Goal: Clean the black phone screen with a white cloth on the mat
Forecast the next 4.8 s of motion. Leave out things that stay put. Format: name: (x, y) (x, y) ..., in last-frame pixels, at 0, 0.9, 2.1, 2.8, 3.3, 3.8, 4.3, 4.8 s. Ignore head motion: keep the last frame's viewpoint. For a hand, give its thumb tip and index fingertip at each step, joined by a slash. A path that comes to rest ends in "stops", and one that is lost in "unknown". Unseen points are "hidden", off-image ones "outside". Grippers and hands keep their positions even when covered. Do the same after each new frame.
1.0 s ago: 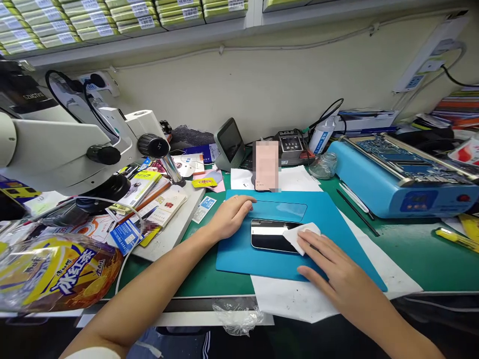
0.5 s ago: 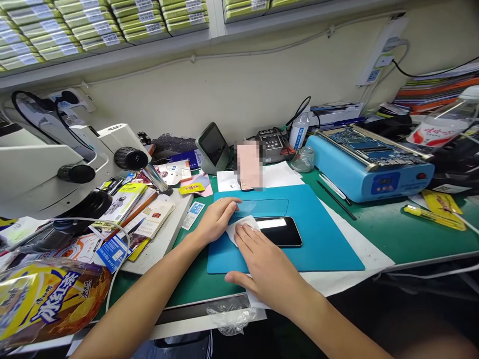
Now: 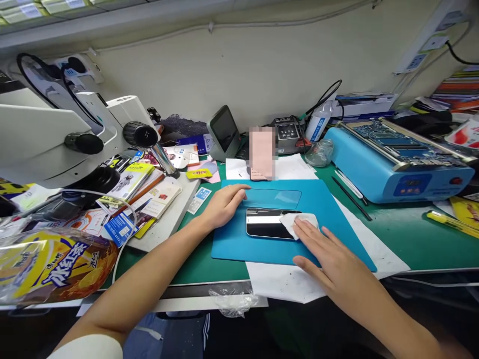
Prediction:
white cleaning cloth: (299, 224) (297, 224) (265, 224) (268, 221) (263, 214) (287, 218) (289, 225) (328, 215)
right hand: (293, 258)/(291, 223) (290, 259)/(288, 224) (262, 261)/(258, 230) (255, 259)/(255, 228) (243, 244)/(250, 215) (275, 247)/(277, 219) (291, 250)/(279, 229) (340, 212)/(329, 207)

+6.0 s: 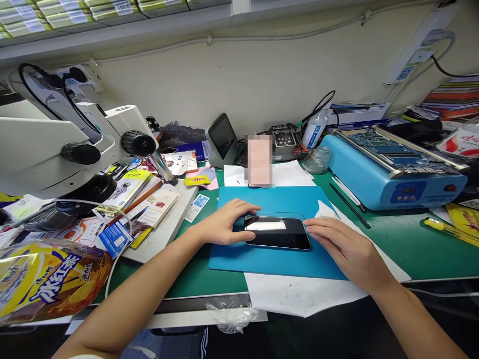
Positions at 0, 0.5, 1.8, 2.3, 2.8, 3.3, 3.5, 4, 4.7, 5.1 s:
clear glass screen protector: (275, 221) (274, 229) stops
left hand: (255, 236)/(263, 210) (254, 246)/(266, 213) stops
right hand: (315, 236)/(303, 231) (298, 245)/(292, 219) (299, 245)/(291, 221) (297, 246)/(290, 221) (297, 245)/(290, 220) (297, 245)/(291, 216) (299, 245)/(292, 216) (298, 243)/(291, 219) (298, 243)/(292, 218) (306, 234)/(304, 208)

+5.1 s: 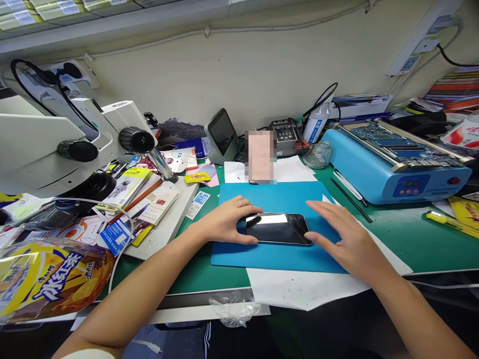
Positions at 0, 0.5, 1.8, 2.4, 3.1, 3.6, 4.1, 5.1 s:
white cleaning cloth: (328, 202) (324, 213) (289, 223) (276, 238) (283, 239) (307, 223) (301, 229) (310, 231)
left hand: (258, 243)/(264, 214) (258, 243)/(264, 214) (258, 245)/(265, 212) (259, 249)/(268, 211) stops
right hand: (309, 229)/(307, 203) (326, 214)/(321, 216) (292, 235)/(286, 227) (285, 248)/(275, 235) (292, 255)/(281, 242) (314, 237)/(305, 231) (283, 258)/(288, 222) (288, 249)/(294, 221)

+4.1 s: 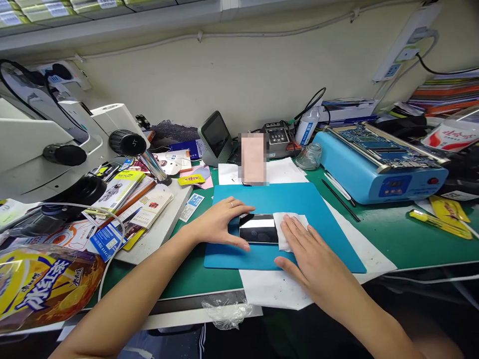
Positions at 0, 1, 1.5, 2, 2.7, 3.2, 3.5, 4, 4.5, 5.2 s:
white cleaning cloth: (290, 229) (297, 231) (273, 231) (280, 238) (271, 239) (272, 233) (279, 228) (277, 228) (289, 231) (278, 226)
left hand: (250, 253)/(258, 211) (251, 251)/(252, 214) (250, 251)/(242, 217) stops
right hand: (275, 259)/(279, 222) (279, 249)/(286, 221) (253, 262)/(256, 231) (269, 266)/(265, 235) (261, 270)/(256, 236) (258, 254)/(259, 227) (270, 247)/(265, 221) (266, 248)/(263, 225) (280, 253)/(276, 226) (271, 247)/(265, 221)

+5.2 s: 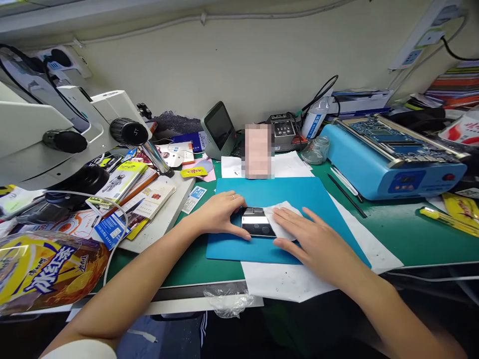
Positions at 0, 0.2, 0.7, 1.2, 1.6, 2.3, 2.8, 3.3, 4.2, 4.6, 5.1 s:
white cleaning cloth: (282, 219) (297, 219) (295, 219) (298, 224) (298, 227) (276, 227) (253, 219) (310, 218) (320, 199) stops
left hand: (252, 242)/(243, 213) (250, 241)/(243, 212) (252, 241)/(243, 213) (252, 242)/(243, 214) (250, 243)/(243, 213) (253, 242)/(242, 214) (252, 241)/(242, 213) (252, 241)/(242, 213) (253, 243)/(254, 199) stops
right hand: (274, 241)/(269, 214) (297, 236)/(287, 215) (293, 232)/(284, 211) (292, 241)/(288, 217) (296, 245)/(283, 227) (272, 258)/(263, 231) (258, 239)/(241, 224) (331, 222)/(312, 215) (239, 212)/(243, 214) (238, 211)/(242, 211) (235, 217)/(236, 204)

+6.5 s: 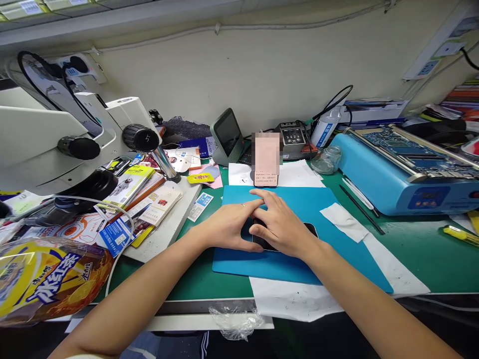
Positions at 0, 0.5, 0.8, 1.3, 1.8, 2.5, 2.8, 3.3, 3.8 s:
white cleaning cloth: (344, 222) (344, 222) (344, 222) (341, 217) (323, 229) (275, 234) (301, 242) (286, 245) (285, 253)
clear glass screen protector: (284, 236) (285, 235) (285, 232) (281, 209) stops
left hand: (261, 250)/(268, 205) (263, 249)/(264, 216) (266, 239)/(264, 216) (263, 220)/(258, 196) (264, 259)/(265, 220) (260, 261)/(268, 212) (261, 263)/(269, 211) (263, 248)/(268, 211) (259, 226)/(263, 214)
right hand: (248, 231)/(247, 218) (309, 242)/(302, 219) (316, 245)/(304, 230) (326, 210)/(324, 202) (321, 239)/(310, 228) (237, 274)/(245, 228) (266, 275)/(275, 232) (248, 290)/(257, 238) (244, 288)/(253, 243)

